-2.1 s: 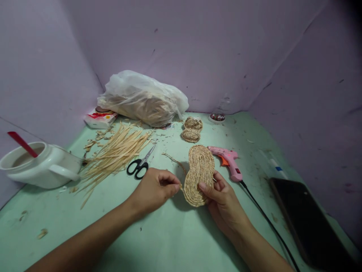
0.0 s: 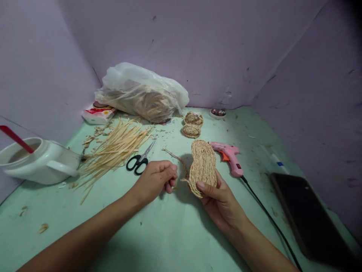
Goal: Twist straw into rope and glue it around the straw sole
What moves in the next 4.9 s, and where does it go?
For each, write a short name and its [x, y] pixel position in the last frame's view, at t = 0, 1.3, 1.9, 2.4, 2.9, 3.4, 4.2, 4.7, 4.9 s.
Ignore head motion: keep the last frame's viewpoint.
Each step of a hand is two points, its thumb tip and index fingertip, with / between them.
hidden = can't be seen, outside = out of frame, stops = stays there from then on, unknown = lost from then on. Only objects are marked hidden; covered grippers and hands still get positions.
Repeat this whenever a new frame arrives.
woven straw sole: [203, 168] [188, 210] [176, 214] stops
black-handled scissors: [141, 159] [141, 159] [141, 159] [142, 158] [106, 133] [52, 97] [33, 166] [74, 193] [94, 178]
thin dark thread: [18, 124] [18, 124] outside outside outside outside outside [11, 125] [11, 120]
left hand: [181, 168]/[177, 180] [191, 186]/[194, 193] [78, 144]/[84, 148] [134, 169]/[139, 164] [104, 142]/[106, 130] [48, 100]/[74, 108] [37, 171]/[63, 159] [73, 200]/[102, 188] [95, 187]/[115, 173]
right hand: [198, 182]/[201, 164] [196, 193]/[192, 189] [190, 187]/[190, 180] [183, 178]/[182, 177] [148, 147]/[149, 149] [124, 168]/[122, 170] [117, 173]/[117, 174] [127, 142]/[130, 147] [125, 145]/[130, 148]

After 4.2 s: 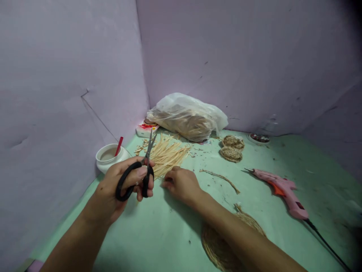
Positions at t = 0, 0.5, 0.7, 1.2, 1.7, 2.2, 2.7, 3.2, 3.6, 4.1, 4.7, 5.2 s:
black-handled scissors: [144, 166] [157, 193] [163, 183] [164, 173] [164, 170] [164, 172] [164, 175] [167, 177] [176, 196] [177, 192] [179, 195] [169, 178]
single straw strip: hidden hidden hidden [186, 174] [242, 172] stops
thin dark thread: [110, 132] [120, 134] [123, 131] [126, 135] [139, 141] [147, 141] [124, 137] [133, 140] [135, 141] [132, 142] [132, 137] [128, 132]
left hand: [146, 170]/[154, 164] [161, 198]/[169, 193] [166, 191]/[174, 182] [171, 177]/[169, 167] [171, 176]/[167, 166] [171, 179]/[168, 167] [169, 183]/[173, 171] [171, 181]/[175, 176] [182, 200]/[187, 197] [181, 205]/[185, 188] [179, 212]/[191, 200] [160, 191]/[185, 183]
right hand: [167, 182]/[166, 183] [182, 156]/[183, 161] [182, 159]/[185, 162] [188, 176]/[192, 180] [270, 142]/[270, 146] [256, 145]/[263, 163] [173, 185]/[166, 161] [192, 174]/[192, 177] [197, 168]/[197, 172] [191, 178]/[194, 184] [196, 180]/[190, 150] [181, 166]/[178, 175]

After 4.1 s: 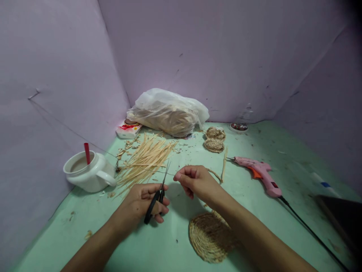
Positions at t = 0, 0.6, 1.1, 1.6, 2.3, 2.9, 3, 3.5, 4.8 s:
woven straw sole: [215, 235] [215, 235] [215, 235] [215, 235] [215, 235] [215, 235] [215, 235] [215, 235] [223, 228]
black-handled scissors: [159, 193] [158, 198] [145, 183] [145, 182] stops
thin dark thread: [99, 148] [95, 142] [92, 137] [89, 136] [99, 115] [126, 153] stops
left hand: [163, 207]/[169, 188] [157, 218]/[172, 200] [132, 199]/[161, 186] [139, 196]/[157, 182] [146, 191]/[149, 183] [185, 187]/[189, 186] [214, 191]/[229, 189] [205, 166]/[204, 170] [219, 192]/[223, 199]
right hand: [174, 177]/[176, 182] [175, 179]/[169, 148] [159, 167]/[157, 177] [150, 169]/[154, 180] [185, 137]/[177, 139] [236, 153]/[211, 160] [241, 161]/[214, 168] [235, 195]/[237, 194] [233, 199]/[233, 199]

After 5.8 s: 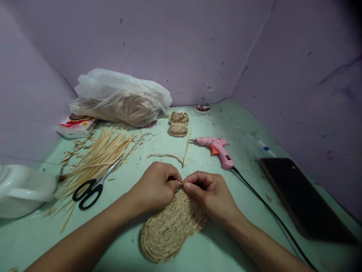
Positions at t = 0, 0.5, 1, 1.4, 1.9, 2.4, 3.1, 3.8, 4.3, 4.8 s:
woven straw sole: [173, 224] [178, 220] [175, 232] [172, 220] [177, 213] [174, 212] [177, 221] [173, 218] stops
left hand: [177, 182]/[181, 188] [175, 192]/[181, 192] [181, 183]/[179, 185] [183, 179]/[179, 183] [178, 187]/[185, 183] [177, 183]/[184, 188] [184, 193]/[193, 199] [178, 187]/[182, 193] [175, 189]/[177, 195] [178, 187]/[182, 192]
right hand: [182, 186]/[182, 188] [185, 183]/[184, 185] [179, 190]/[178, 193] [181, 184]/[181, 185] [184, 179]/[185, 180] [185, 174]/[185, 182] [189, 186]/[190, 190] [188, 190]/[191, 191] [184, 193]/[185, 190] [183, 191]/[182, 193]

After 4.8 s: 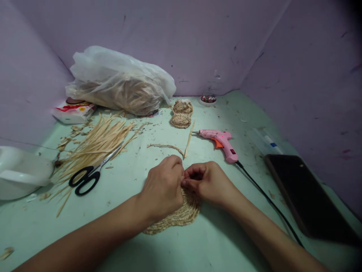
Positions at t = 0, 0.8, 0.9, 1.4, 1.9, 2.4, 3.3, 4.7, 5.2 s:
woven straw sole: [171, 206] [170, 206] [169, 206] [170, 206] [169, 206] [168, 205] [166, 204] [165, 211] [164, 213]
right hand: [183, 183]/[182, 184] [184, 181]/[188, 182] [184, 181]/[187, 182] [182, 181]/[188, 182] [183, 182]/[189, 180] [189, 183]/[187, 184] [188, 178]/[182, 180] [189, 179]/[183, 183] [190, 182]/[185, 187]

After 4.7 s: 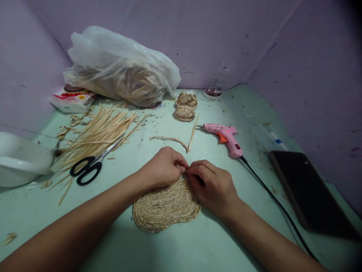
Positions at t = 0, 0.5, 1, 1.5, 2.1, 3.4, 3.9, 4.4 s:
left hand: [183, 169]/[189, 175] [176, 172]/[179, 177] [172, 174]/[176, 176] [171, 173]/[173, 174] [170, 172]/[173, 174] [171, 173]/[172, 177] [172, 172]/[173, 178] [171, 175]/[172, 181]
right hand: [192, 172]/[187, 176] [194, 175]/[189, 179] [197, 179]/[190, 184] [203, 182]/[196, 186] [195, 172]/[191, 166] [195, 178]/[194, 181] [192, 177]/[184, 166] [194, 177]/[190, 178]

